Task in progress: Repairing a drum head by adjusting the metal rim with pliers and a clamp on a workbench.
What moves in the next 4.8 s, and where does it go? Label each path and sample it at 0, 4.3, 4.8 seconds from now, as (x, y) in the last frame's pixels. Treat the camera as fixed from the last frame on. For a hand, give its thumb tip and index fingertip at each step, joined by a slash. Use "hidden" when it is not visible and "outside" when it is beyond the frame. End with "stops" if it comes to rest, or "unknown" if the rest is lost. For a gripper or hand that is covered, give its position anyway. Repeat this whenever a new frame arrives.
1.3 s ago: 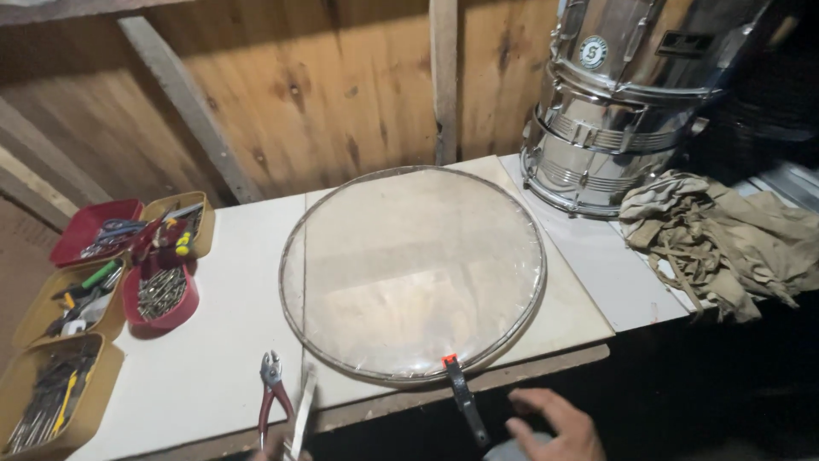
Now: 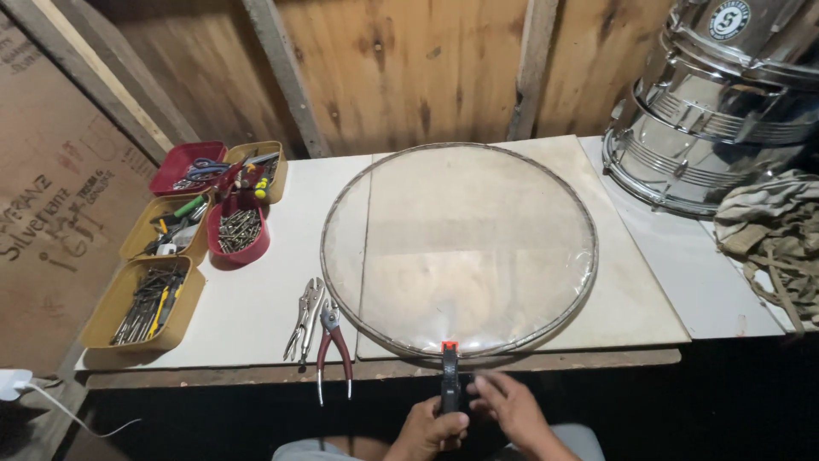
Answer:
black spring clamp with orange tips: (450, 388) (141, 298) (141, 298)
left hand: (466, 418)/(462, 414) (88, 254)/(101, 251) (86, 314)/(97, 311)

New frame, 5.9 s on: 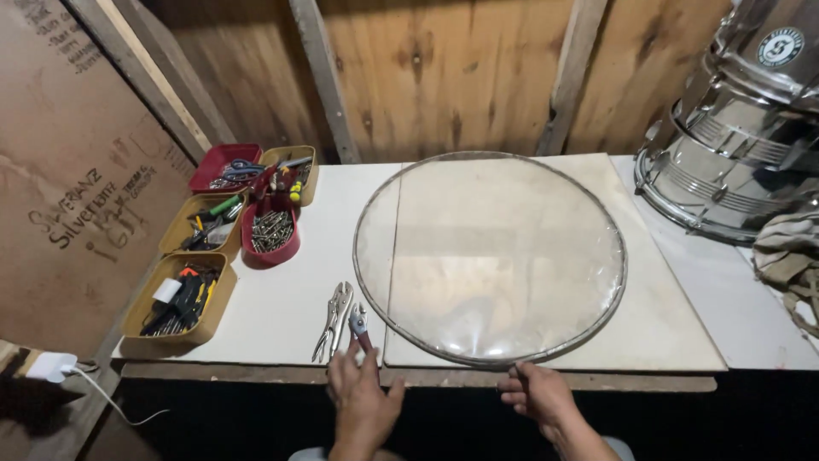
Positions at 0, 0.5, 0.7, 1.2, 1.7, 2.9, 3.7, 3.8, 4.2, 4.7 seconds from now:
clear drum head with metal rim: (489, 257) (494, 257) (499, 258) (517, 263) (516, 266) (514, 262) stops
silver locking pliers: (334, 321) (334, 321) (334, 321) (334, 321) (336, 321) (338, 320) (320, 322) (313, 328) (380, 393) (452, 410)
left hand: (401, 379)/(379, 351) (448, 359)/(454, 329) (453, 355)/(463, 349) (436, 315)/(432, 299) (355, 366)/(332, 340) (355, 341)/(326, 328) (327, 323)/(321, 331) (339, 343)/(321, 334) (395, 428)/(390, 391) (459, 456)/(461, 405)
right hand: (519, 362)/(508, 373) (498, 371)/(493, 374) (491, 376)/(487, 375) (494, 372)/(498, 373) (482, 368)/(496, 373) (475, 364)/(490, 368) (484, 354)/(506, 369) stops

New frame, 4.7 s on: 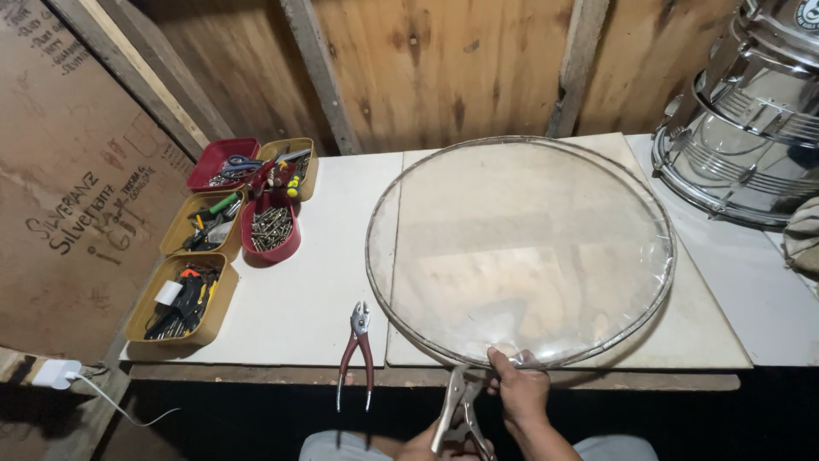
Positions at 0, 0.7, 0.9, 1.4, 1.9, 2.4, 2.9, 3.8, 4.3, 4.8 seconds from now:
silver locking pliers: (457, 410) (472, 410) (475, 413) (476, 415) (478, 415) (472, 413) (463, 413) (460, 416) (462, 407) (444, 419)
left hand: (465, 457)/(467, 403) (486, 427)/(476, 387) (486, 438)/(473, 391) (487, 448)/(476, 395) (489, 460)/(484, 442) (476, 457)/(477, 443) (468, 457)/(468, 444) (468, 460)/(468, 425) outside outside/(466, 423)
right hand: (491, 349)/(512, 369) (489, 351)/(510, 370) (487, 352)/(509, 370) (488, 353)/(508, 371) (489, 354)/(500, 376) (500, 363)/(488, 388) (516, 402)/(510, 412) (464, 426)/(462, 423) (464, 412)/(459, 402) (467, 408)/(457, 392)

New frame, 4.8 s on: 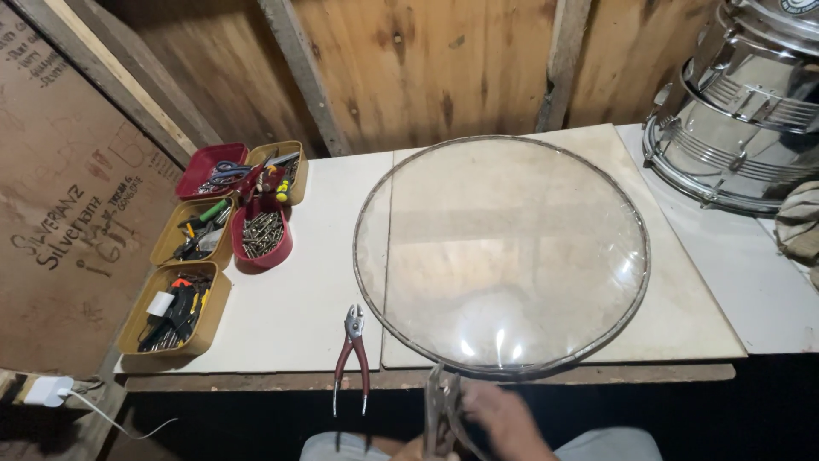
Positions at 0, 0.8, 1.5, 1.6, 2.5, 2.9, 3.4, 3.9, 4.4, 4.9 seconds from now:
clear drum head with metal rim: (502, 254) (507, 238) (514, 246) (515, 246) (516, 247) (517, 247) (518, 247) (516, 249) (513, 255) (512, 255)
silver locking pliers: (442, 412) (434, 393) (466, 407) stops
left hand: outside/(465, 415) (442, 445)/(452, 395) (474, 438)/(475, 407) (476, 440)/(481, 411) (484, 442)/(482, 412) (486, 440)/(481, 413) (479, 459)/(479, 445) (480, 455)/(477, 449) (464, 449)/(474, 453) (472, 458)/(476, 450)
right hand: (464, 401)/(454, 386) (495, 343)/(499, 344) (489, 346)/(514, 362) (489, 344)/(515, 366) (486, 345)/(514, 365) (487, 346)/(514, 365) (487, 347)/(513, 368) (491, 357)/(489, 389) outside/(462, 446) outside/(450, 436)

